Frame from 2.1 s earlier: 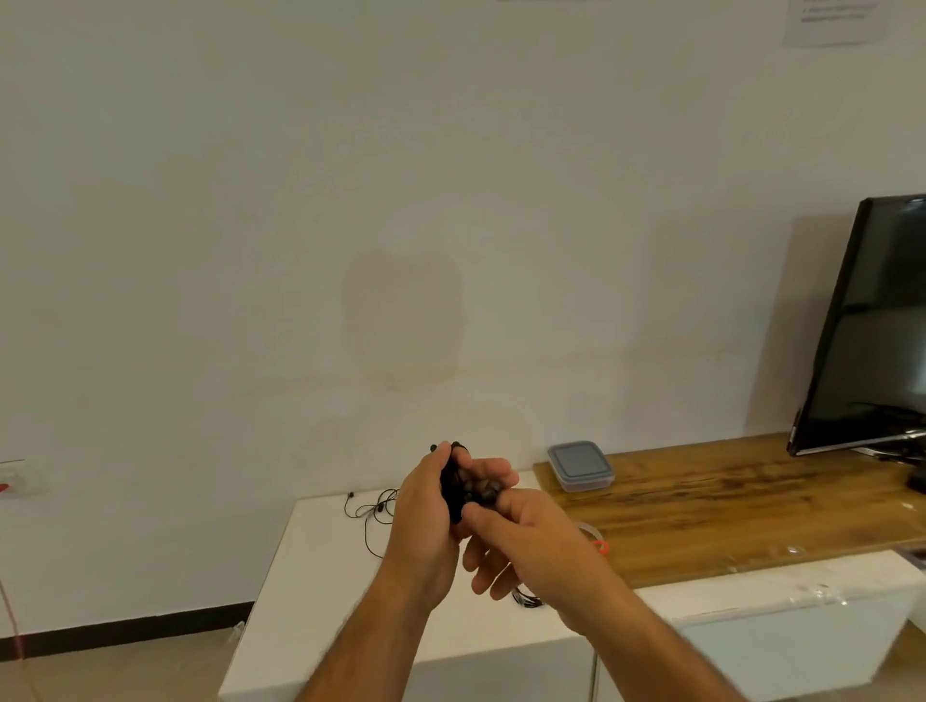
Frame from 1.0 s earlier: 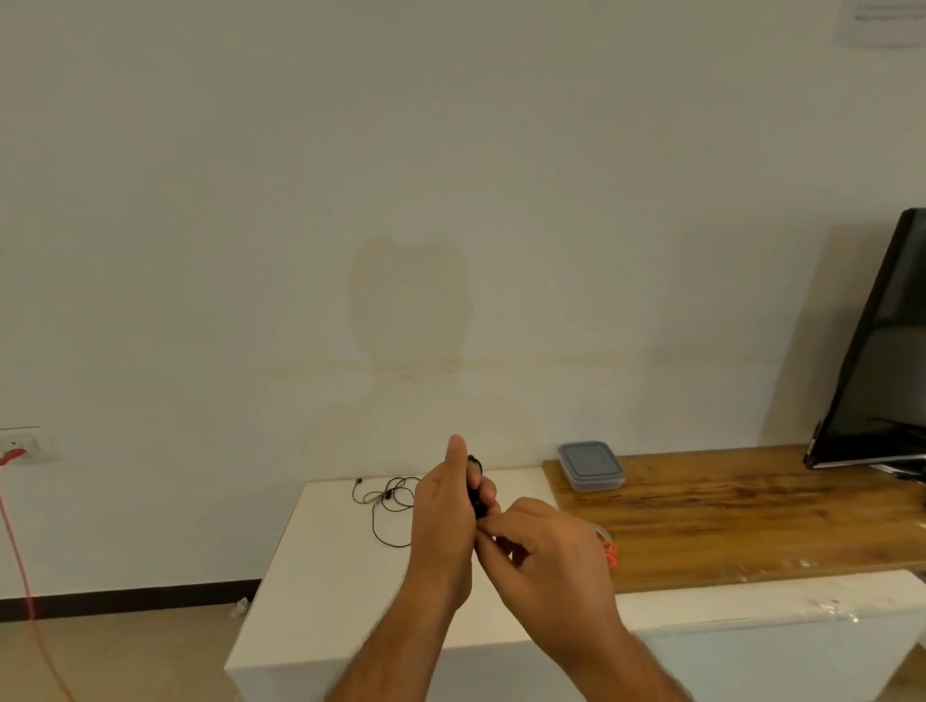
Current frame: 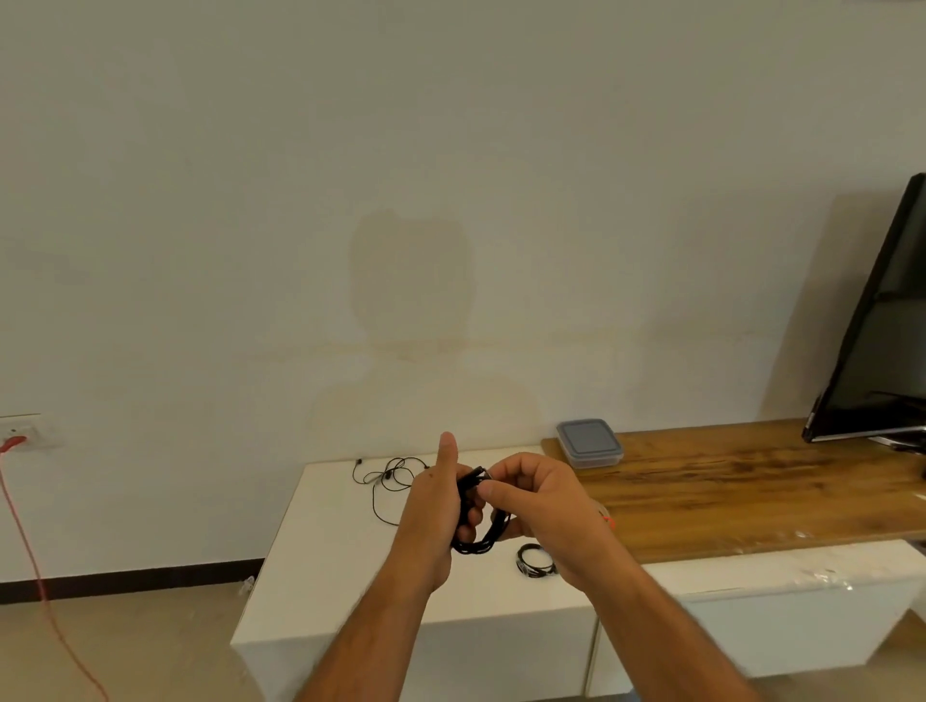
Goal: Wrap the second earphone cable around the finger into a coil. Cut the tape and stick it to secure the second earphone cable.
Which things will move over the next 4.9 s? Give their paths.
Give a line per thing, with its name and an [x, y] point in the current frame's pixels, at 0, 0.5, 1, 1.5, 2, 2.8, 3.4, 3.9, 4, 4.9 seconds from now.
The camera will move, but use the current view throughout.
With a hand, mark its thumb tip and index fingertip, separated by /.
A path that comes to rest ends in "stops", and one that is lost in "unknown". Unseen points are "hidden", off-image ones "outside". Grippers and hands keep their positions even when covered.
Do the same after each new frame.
coiled black earphones: [482, 514] [468, 545] [461, 575] [455, 584] [453, 581] [429, 581] stops
orange-handled scissors: [603, 529] [603, 529] [603, 529] [603, 529] [603, 529] [603, 529] [585, 528] [584, 525] [584, 524] [604, 527]
left hand: [452, 433]/[484, 490] [461, 499]/[475, 517] [453, 552]/[451, 544] [446, 558]/[442, 550] [441, 550]/[436, 539] [502, 515]/[501, 510] [565, 531]/[561, 518] [573, 523]/[567, 518] [572, 522]/[568, 517] [553, 512]/[558, 511]
right hand: [482, 487]/[483, 487] [475, 517]/[478, 521] [462, 545]/[466, 548] [462, 552]/[465, 554] [465, 545]/[468, 549] [605, 512]/[599, 507] [593, 524]/[590, 507] [588, 520]/[588, 511] [586, 521]/[587, 511] [601, 525]/[604, 514]

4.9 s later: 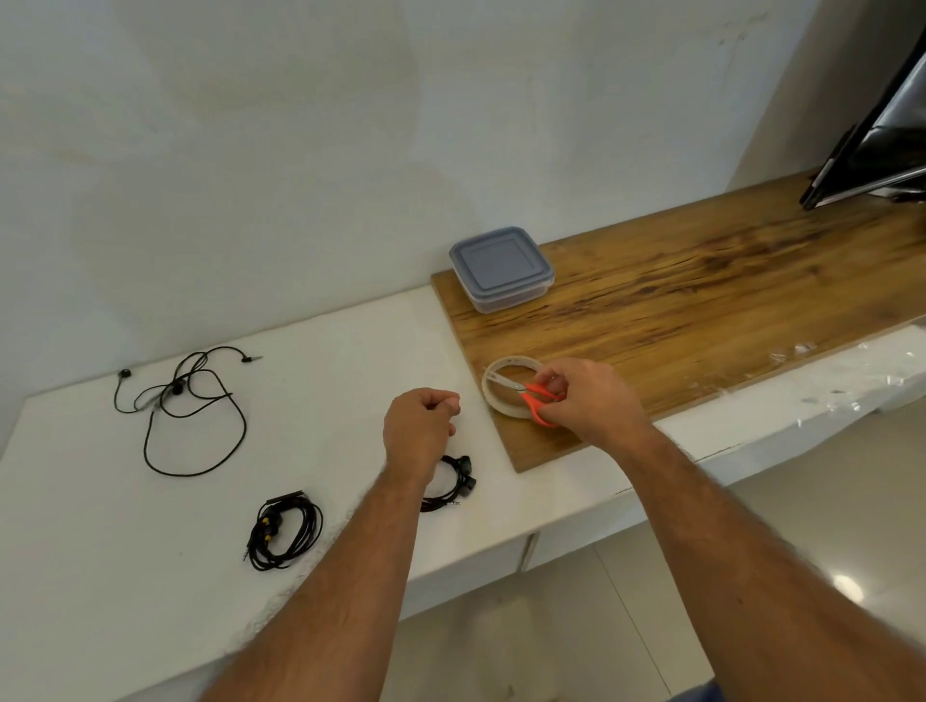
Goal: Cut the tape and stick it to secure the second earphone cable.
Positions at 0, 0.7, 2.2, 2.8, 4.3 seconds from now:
orange-handled scissors: [531, 397] [535, 385] [517, 447] [517, 433] [531, 401]
left hand: [450, 399]/[458, 396] [446, 405]/[452, 404] [460, 420]/[465, 421] [446, 417]/[452, 409] [380, 399]/[384, 388]
right hand: [526, 406]/[531, 385] [529, 399]/[542, 383] [499, 431]/[501, 452] [502, 440]/[514, 448] [536, 393]/[542, 390]

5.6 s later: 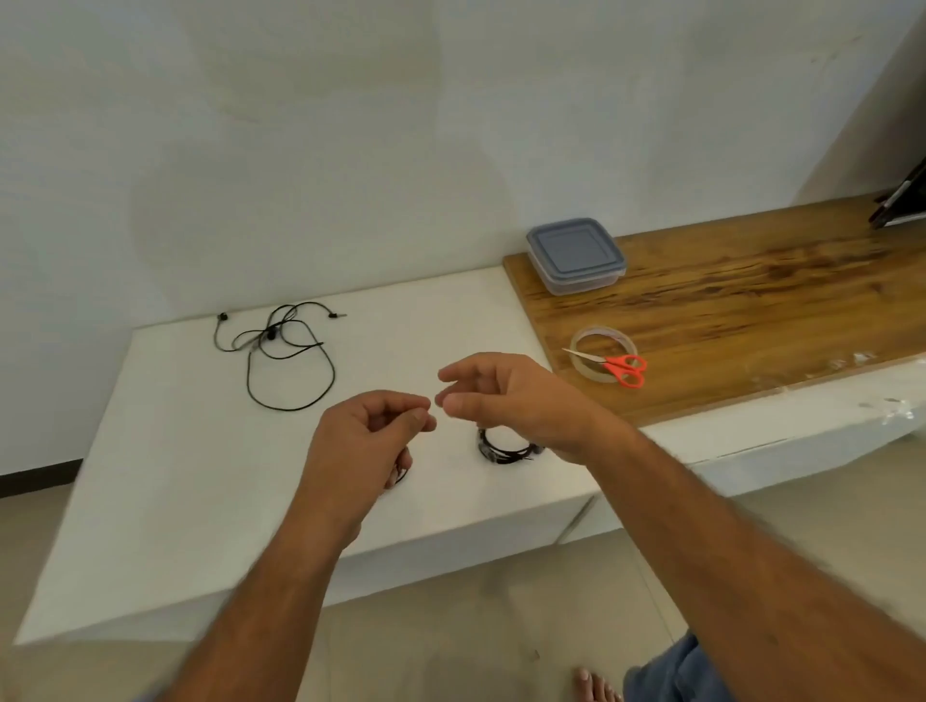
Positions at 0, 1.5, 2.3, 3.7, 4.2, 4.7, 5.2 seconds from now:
coiled black earphones: [396, 475] [379, 463] [376, 464] [388, 459] [380, 436] [385, 425] [380, 437]
left hand: [419, 410]/[427, 404] [368, 467]/[347, 485] [359, 458]/[355, 472] [370, 438]/[380, 432] [354, 409]/[371, 402] [346, 401]/[376, 414] [360, 415]/[367, 424]
right hand: [442, 406]/[438, 384] [415, 404]/[410, 407] [362, 463]/[345, 435] [367, 446]/[351, 402] [369, 410]/[353, 386] [381, 402]/[359, 382] [368, 412]/[348, 390]

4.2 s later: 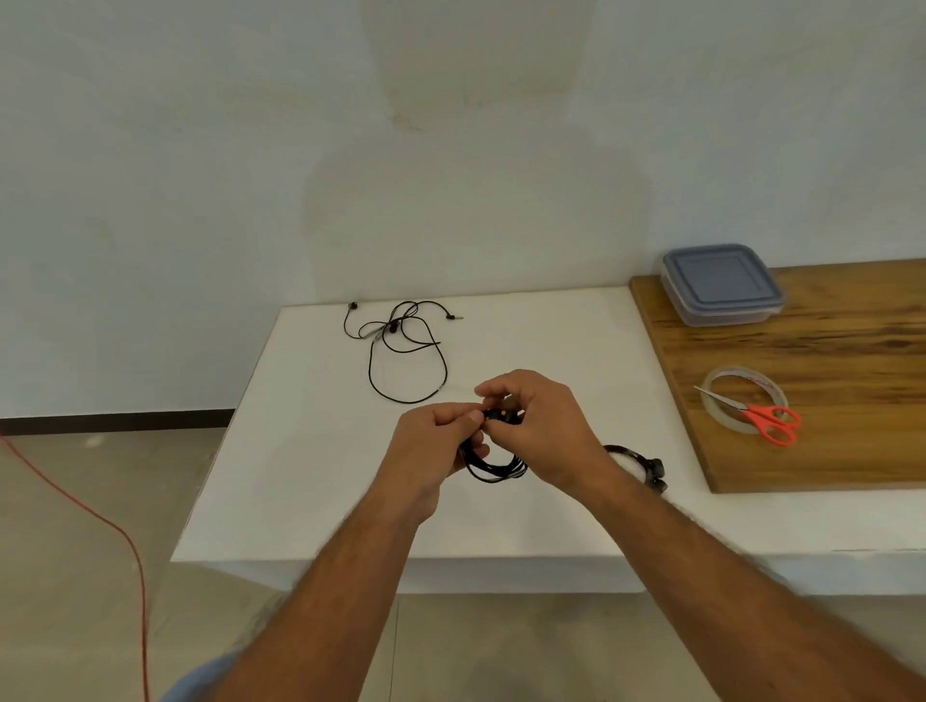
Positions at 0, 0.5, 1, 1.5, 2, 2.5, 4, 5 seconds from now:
coiled black earphones: [495, 447] [500, 437] [495, 448] [487, 454] [486, 456] [497, 456] [498, 451] [496, 468]
left hand: [474, 416]/[492, 412] [468, 407]/[493, 425] [479, 423]/[485, 434] [475, 424]/[483, 441] [482, 422]/[488, 447] [487, 424]/[485, 449] [492, 411]/[492, 429] [482, 427]/[495, 435]
right hand: [488, 419]/[476, 393] [501, 414]/[483, 390] [488, 422]/[471, 397] [493, 404]/[493, 394] [515, 464]/[512, 466] [500, 422]/[513, 430] [506, 423]/[515, 429] [509, 418]/[493, 423]

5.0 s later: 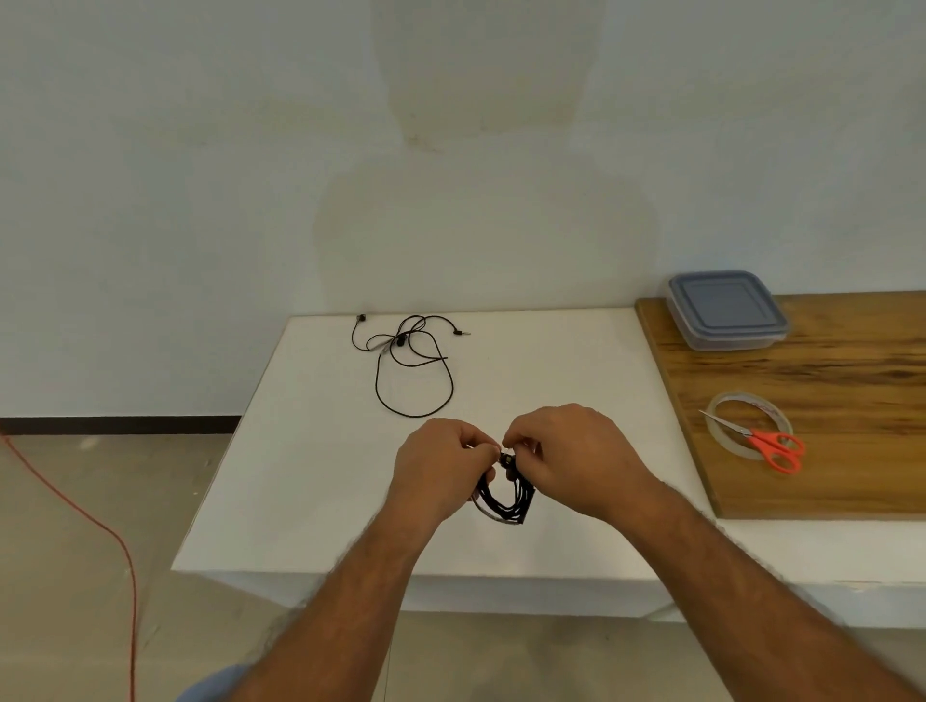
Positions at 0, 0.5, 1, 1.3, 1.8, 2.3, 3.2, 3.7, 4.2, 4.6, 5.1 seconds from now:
coiled black earphones: [503, 486] [517, 501] [532, 498] [546, 497] [560, 493] [558, 490] [535, 458] [522, 469] [520, 473] [532, 487] [545, 487]
left hand: [491, 445]/[503, 453] [515, 455]/[523, 462] [538, 457]/[543, 458] [553, 459]/[557, 459] [557, 444]/[561, 446] [549, 443]/[559, 444] [514, 428]/[526, 434] [505, 432]/[511, 443] [504, 436]/[512, 446] [523, 451]/[532, 462] [543, 461]/[555, 459]
right hand: [518, 437]/[501, 441] [532, 443]/[523, 447] [543, 459]/[534, 464] [552, 467]/[543, 462] [557, 458]/[552, 462] [554, 461]/[549, 455] [555, 419]/[551, 423] [525, 450]/[511, 435] [526, 436]/[522, 450] [535, 442]/[533, 450] [546, 467]/[547, 452]

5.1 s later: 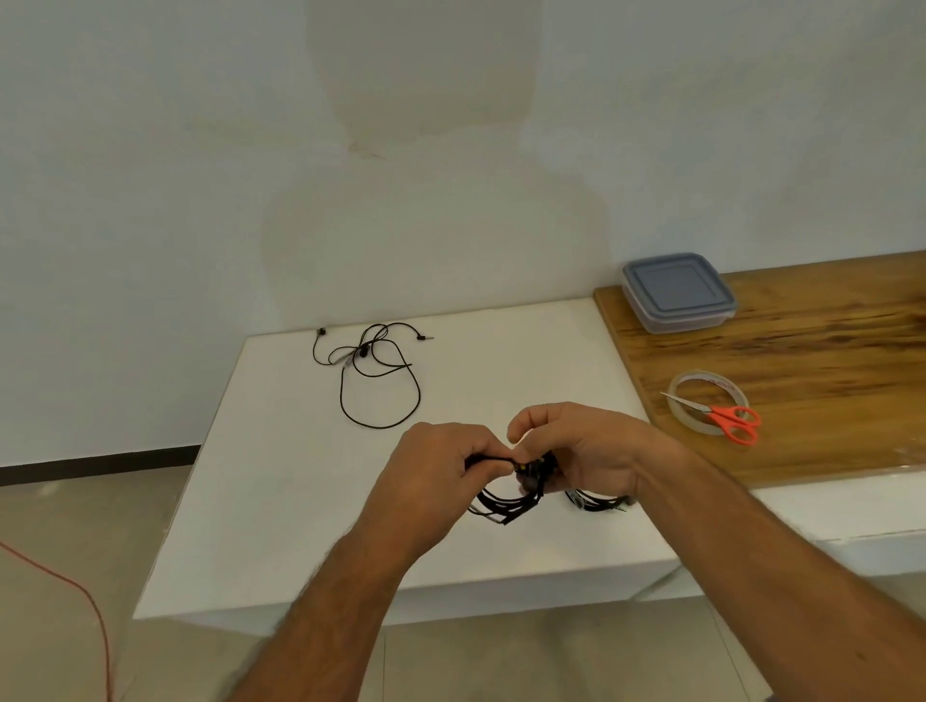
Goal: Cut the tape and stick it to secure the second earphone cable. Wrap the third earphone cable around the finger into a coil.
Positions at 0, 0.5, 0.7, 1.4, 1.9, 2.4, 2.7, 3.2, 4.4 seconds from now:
coiled black earphones: [509, 488] [505, 479] [499, 478] [510, 451] [515, 443] [518, 452] stops
loose black earphones: [373, 369] [373, 369] [373, 369] [373, 369] [373, 369] [373, 369] [373, 369] [373, 369] [388, 444]
left hand: [508, 460]/[519, 457] [502, 448]/[510, 448] [494, 446]/[504, 446] [492, 430]/[486, 406] [476, 445]/[484, 444] [476, 455]/[482, 448] [480, 457]/[483, 449] [437, 423]/[433, 407] [399, 408]/[396, 416]
right hand: [512, 466]/[511, 451] [515, 418]/[508, 420] [504, 449]/[494, 439] [518, 432]/[517, 439] [533, 428]/[534, 439] [537, 427]/[550, 445] [543, 418]/[543, 434] [484, 406]/[481, 408] [466, 461]/[454, 438]

